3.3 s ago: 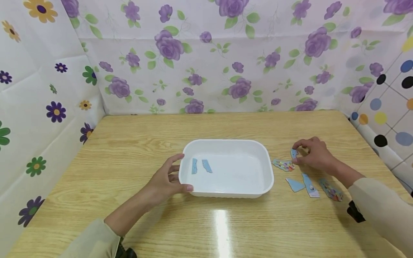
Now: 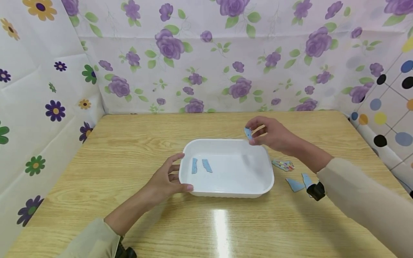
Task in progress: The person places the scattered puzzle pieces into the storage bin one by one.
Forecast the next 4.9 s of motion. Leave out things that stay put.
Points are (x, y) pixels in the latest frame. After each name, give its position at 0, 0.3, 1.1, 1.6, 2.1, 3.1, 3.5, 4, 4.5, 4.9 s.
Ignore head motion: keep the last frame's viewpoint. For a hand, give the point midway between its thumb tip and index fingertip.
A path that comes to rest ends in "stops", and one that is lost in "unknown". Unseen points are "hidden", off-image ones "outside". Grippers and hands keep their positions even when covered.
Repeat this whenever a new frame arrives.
small light blue puzzle piece: (248, 134) (240, 141) (219, 156) (217, 165) stops
right hand: (245, 135) (236, 142) (216, 153) (222, 151) (241, 144) (266, 141) (287, 144) (305, 156) (310, 169) (323, 182)

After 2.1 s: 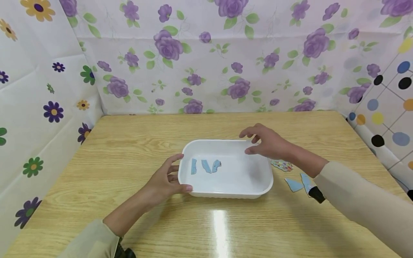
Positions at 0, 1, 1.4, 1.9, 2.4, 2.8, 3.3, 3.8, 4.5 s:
right hand: (240, 144) (265, 141) (285, 144) (303, 156) (308, 169) (321, 182) (320, 186) stops

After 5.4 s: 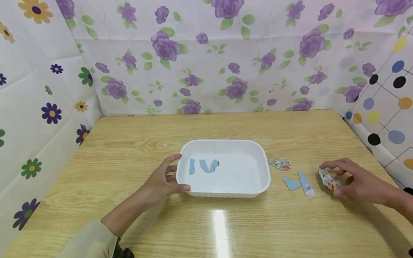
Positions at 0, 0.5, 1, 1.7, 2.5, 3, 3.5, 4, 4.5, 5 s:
multicolored patterned puzzle piece: (328, 180) (321, 171) (315, 160) (295, 147) (267, 141) (255, 141) (242, 146) (234, 151) (230, 155) (230, 158)
right hand: (321, 176) (313, 166) (305, 156) (287, 144) (261, 139) (250, 140) (238, 145) (230, 151) (226, 155) (225, 158)

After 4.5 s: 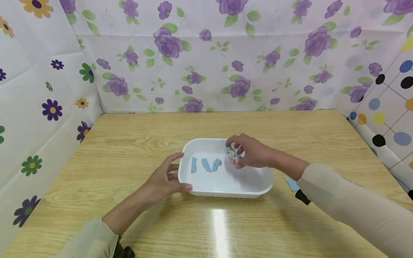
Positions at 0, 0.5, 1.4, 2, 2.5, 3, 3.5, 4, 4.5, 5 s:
multicolored patterned puzzle piece: (233, 155) (232, 158) (232, 167) stops
right hand: (228, 155) (228, 157) (236, 148) (260, 142) (270, 144) (286, 152) (303, 158) (309, 165) (309, 171) (305, 177)

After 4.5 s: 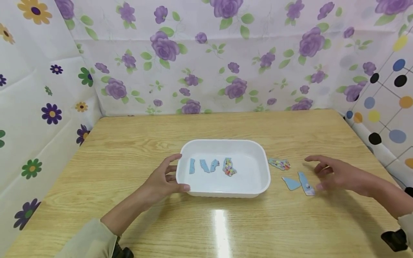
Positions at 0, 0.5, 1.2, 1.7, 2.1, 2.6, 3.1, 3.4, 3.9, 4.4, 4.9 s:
long blue puzzle piece with lilac end: (307, 185) (307, 185) (305, 184) (305, 185) (304, 185) (305, 185) (307, 182) (306, 181) (303, 172) (300, 159) (288, 154)
right hand: (305, 170) (301, 176) (299, 181) (299, 182) (298, 182) (298, 182) (300, 179) (300, 177) (298, 169) (293, 157) (282, 153)

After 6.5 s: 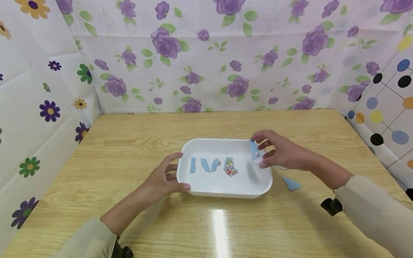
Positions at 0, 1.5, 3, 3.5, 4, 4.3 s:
long blue puzzle piece with lilac end: (256, 153) (246, 161) (246, 167) stops
right hand: (251, 151) (242, 155) (256, 149) (268, 151) (277, 150) (280, 152)

